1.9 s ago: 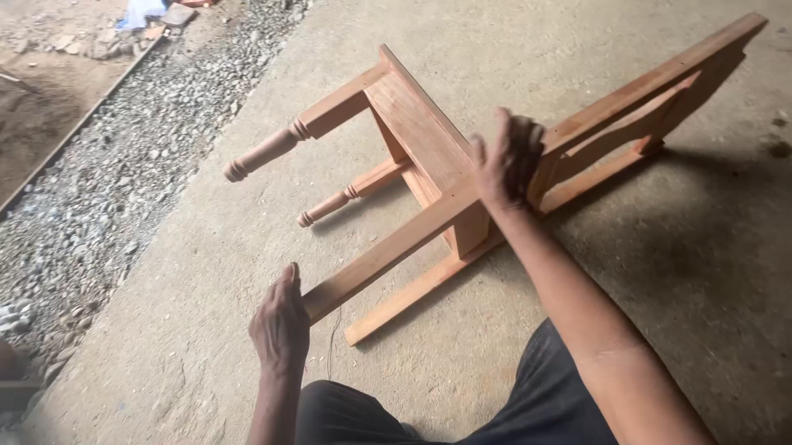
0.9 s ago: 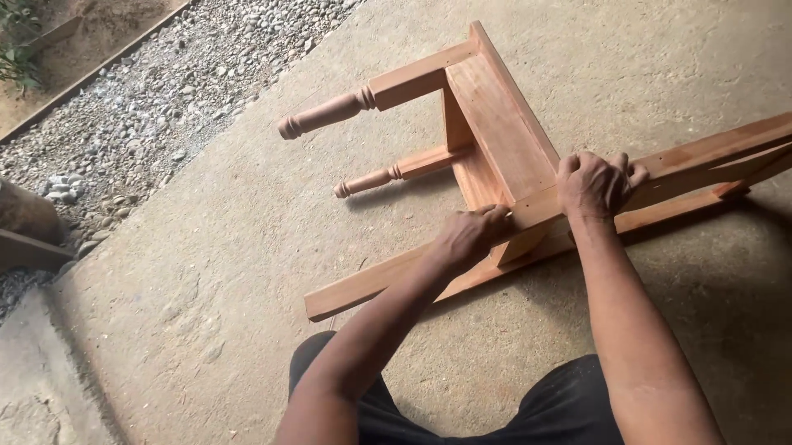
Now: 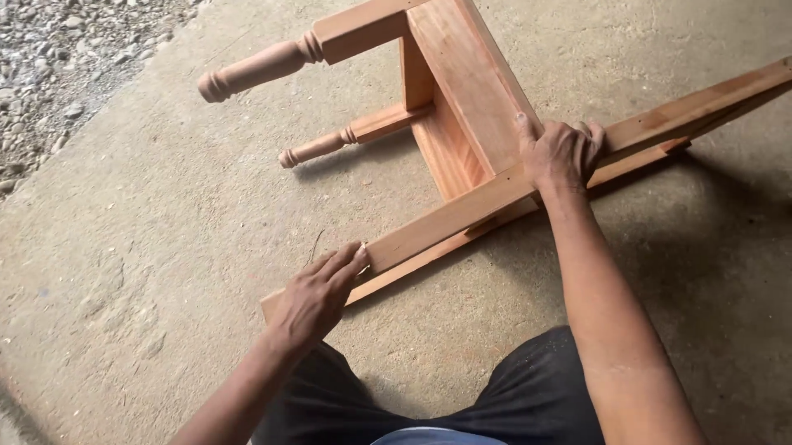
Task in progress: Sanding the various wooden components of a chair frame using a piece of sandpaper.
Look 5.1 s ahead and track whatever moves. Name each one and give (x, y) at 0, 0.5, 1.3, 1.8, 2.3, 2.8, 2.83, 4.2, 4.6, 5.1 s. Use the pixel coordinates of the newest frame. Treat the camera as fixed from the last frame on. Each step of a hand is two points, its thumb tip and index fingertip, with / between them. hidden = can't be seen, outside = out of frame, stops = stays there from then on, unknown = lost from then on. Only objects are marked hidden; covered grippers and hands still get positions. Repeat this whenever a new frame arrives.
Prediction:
wooden chair frame: (507, 173) (504, 160) (519, 162) (518, 164) (513, 164) (485, 167) (481, 166) (481, 168) (471, 169) (465, 168)
piece of sandpaper: (360, 255) (416, 222) (315, 275) (260, 300) (250, 297) (219, 261) (215, 262) (199, 246) (195, 254) (188, 233)
left hand: (356, 271)/(368, 241) (408, 243)/(422, 211) (314, 279)/(323, 264) (272, 322)/(267, 295) (287, 315)/(278, 288) (232, 276)/(230, 257) (226, 278)/(224, 258) (213, 247)/(218, 230) (225, 255)/(218, 238) (227, 243)/(219, 222)
right hand: (520, 114)/(539, 140) (519, 112)/(541, 141) (530, 117)/(545, 138) (536, 121)/(550, 142) (531, 118)/(546, 140) (346, 260)/(348, 205) (334, 258)/(338, 203) (291, 249)/(320, 214) (289, 241)/(310, 209) (281, 239)/(298, 202)

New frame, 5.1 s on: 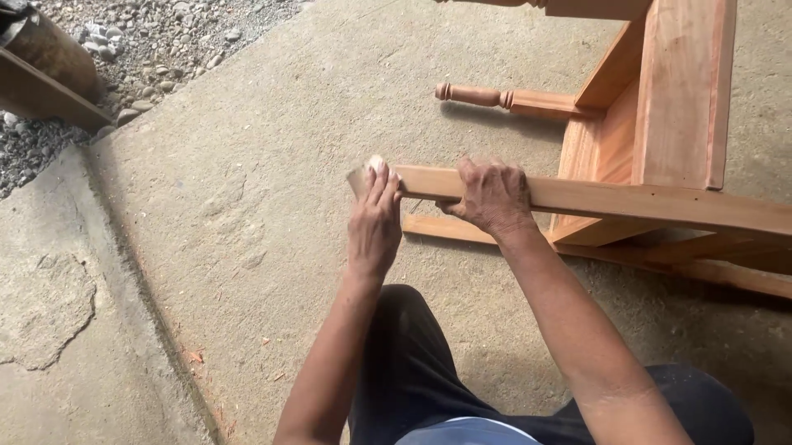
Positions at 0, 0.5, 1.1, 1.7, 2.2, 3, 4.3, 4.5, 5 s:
wooden chair frame: (662, 185) (657, 191) (669, 190) (641, 185) (667, 184) (658, 200) (571, 212) (564, 217) (564, 216)
piece of sandpaper: (368, 176) (363, 168) (414, 226) (640, 178) (501, 186) outside (671, 241) (741, 268) (747, 268)
left hand: (397, 193)/(393, 173) (387, 170)/(385, 156) (411, 234)/(417, 235) (378, 161)/(365, 154) (369, 150)/(362, 143) (562, 184)/(533, 202) (500, 182)/(467, 201) (499, 182)/(464, 203) (494, 184)/(463, 204)
right hand: (437, 204)/(465, 175) (438, 212)/(457, 167) (440, 214)/(459, 164) (634, 200)/(641, 182) (501, 185)/(490, 179) (772, 253)/(758, 230) (672, 244)/(659, 235) (745, 269)/(725, 259) (701, 275)/(698, 263)

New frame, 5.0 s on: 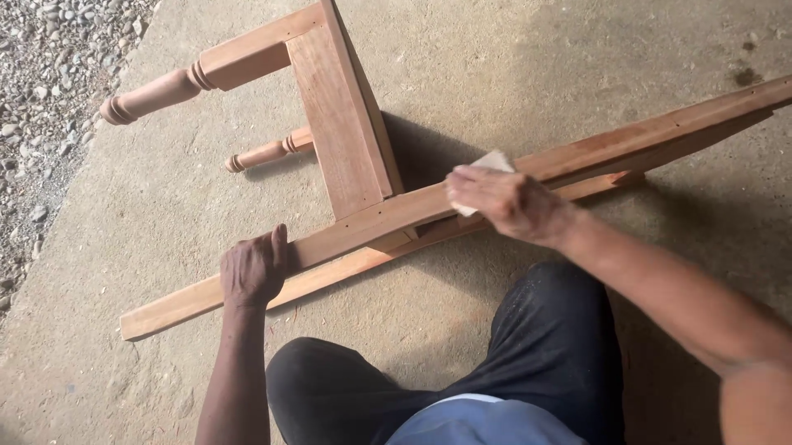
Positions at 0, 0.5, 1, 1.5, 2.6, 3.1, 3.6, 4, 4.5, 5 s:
wooden chair frame: (365, 210) (365, 207) (365, 212) (367, 211) (377, 210) (380, 206) (378, 207) (378, 204) (388, 197) (387, 193)
piece of sandpaper: (483, 177) (461, 188) (432, 208) (445, 204) (409, 228) (404, 228) (361, 245) (348, 250) (336, 257) (246, 284)
left hand: (281, 230)/(278, 258) (279, 226)/(278, 254) (281, 229)/(280, 258) (276, 226)/(279, 256) (217, 245)/(223, 270) (218, 247)/(223, 268) (214, 246)/(224, 270) (215, 244)/(223, 265) (153, 273)/(171, 301) (142, 275)/(162, 297)
right hand: (460, 202)/(453, 194) (448, 207)/(434, 203) (422, 227)/(407, 224) (428, 226)/(416, 222) (420, 243)/(397, 246) (415, 242)/(387, 248) (368, 261)/(347, 267) (357, 271)/(337, 274) (335, 271)/(315, 281) (258, 305)/(243, 309)

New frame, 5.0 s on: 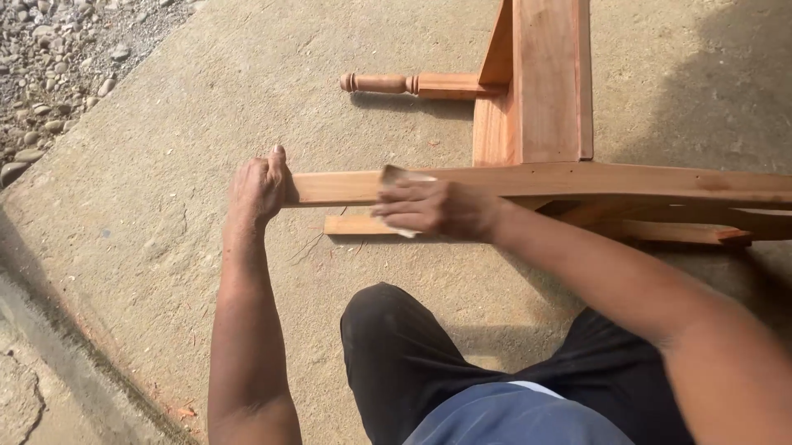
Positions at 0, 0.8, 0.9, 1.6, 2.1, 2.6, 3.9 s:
wooden chair frame: (549, 163) (554, 161) (554, 163) (518, 169) (537, 160) (616, 145) (602, 149)
piece of sandpaper: (401, 194) (343, 196) (319, 197) (412, 205) (738, 185) outside outside
left hand: (278, 147)/(277, 178) (286, 145)/(311, 171) (288, 148)/(308, 172) (271, 164)/(277, 189) (467, 160)/(465, 111) (637, 207)/(629, 164) (619, 201)/(618, 163)
right hand: (402, 220)/(389, 218) (348, 217)/(333, 223) (324, 222)/(310, 223) (413, 234)/(395, 232) (712, 193)/(710, 184) outside outside

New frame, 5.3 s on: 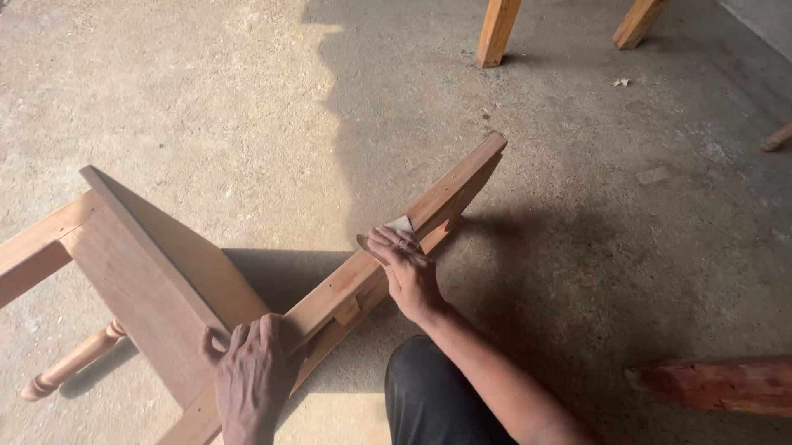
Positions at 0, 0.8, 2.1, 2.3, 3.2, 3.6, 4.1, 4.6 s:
wooden chair frame: (247, 334) (220, 353) (227, 348) (226, 344) (207, 370) (205, 381) stops
piece of sandpaper: (390, 232) (409, 225) (488, 146) (409, 211) (465, 181) (328, 291) (298, 318) (388, 266)
left hand: (307, 346)/(278, 328) (296, 367)/(265, 338) (303, 364)/(274, 339) (303, 362)/(276, 330) (289, 372)/(265, 342) (242, 417)/(125, 362) (242, 423)/(144, 363) (234, 425)/(143, 361)
right hand: (390, 239)/(382, 226) (396, 235)/(384, 232) (471, 160)/(463, 156) (407, 225)/(398, 217) (463, 184)/(456, 184) (339, 287)/(325, 283) (313, 317)/(295, 314) (398, 284)/(376, 285)

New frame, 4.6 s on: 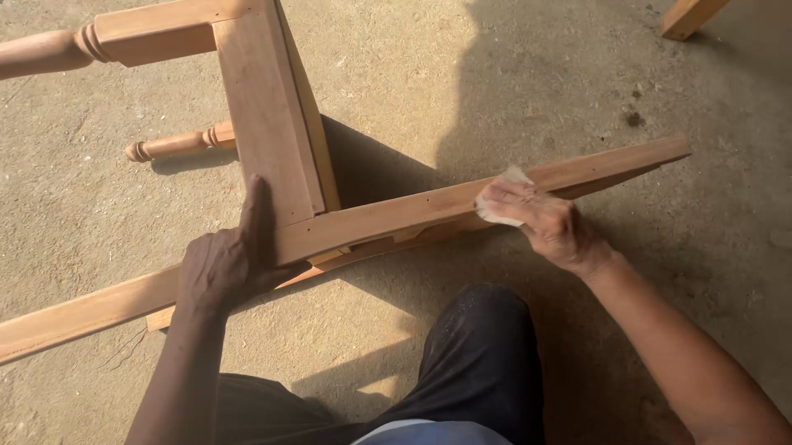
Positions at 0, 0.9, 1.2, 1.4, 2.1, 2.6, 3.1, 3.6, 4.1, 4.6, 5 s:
wooden chair frame: (295, 222) (294, 216) (292, 216) (299, 210) (305, 215) (302, 211) (298, 219) (293, 223) (292, 220) (312, 247) (298, 246)
piece of sandpaper: (505, 195) (348, 217) (402, 207) (338, 223) (629, 158) (638, 155) (556, 178) (460, 206) (366, 239) (281, 137) (288, 115)
left hand: (302, 272)/(248, 179) (306, 270)/(249, 176) (306, 266)/(245, 175) (293, 266)/(251, 178) (293, 270)/(241, 178) (284, 267)/(239, 177) (309, 276)/(249, 182) (305, 273)/(247, 182) (307, 275)/(258, 258) (252, 324)/(203, 312) (256, 320)/(202, 312)
right hand: (504, 218)/(485, 209) (351, 236)/(327, 229) (394, 227)/(383, 217) (344, 240)/(326, 234) (605, 169)/(600, 158) (625, 166)/(621, 150) (531, 195)/(518, 186) (455, 225)/(439, 217) (376, 255)/(348, 247) (266, 156)/(258, 145) (280, 138)/(265, 126)

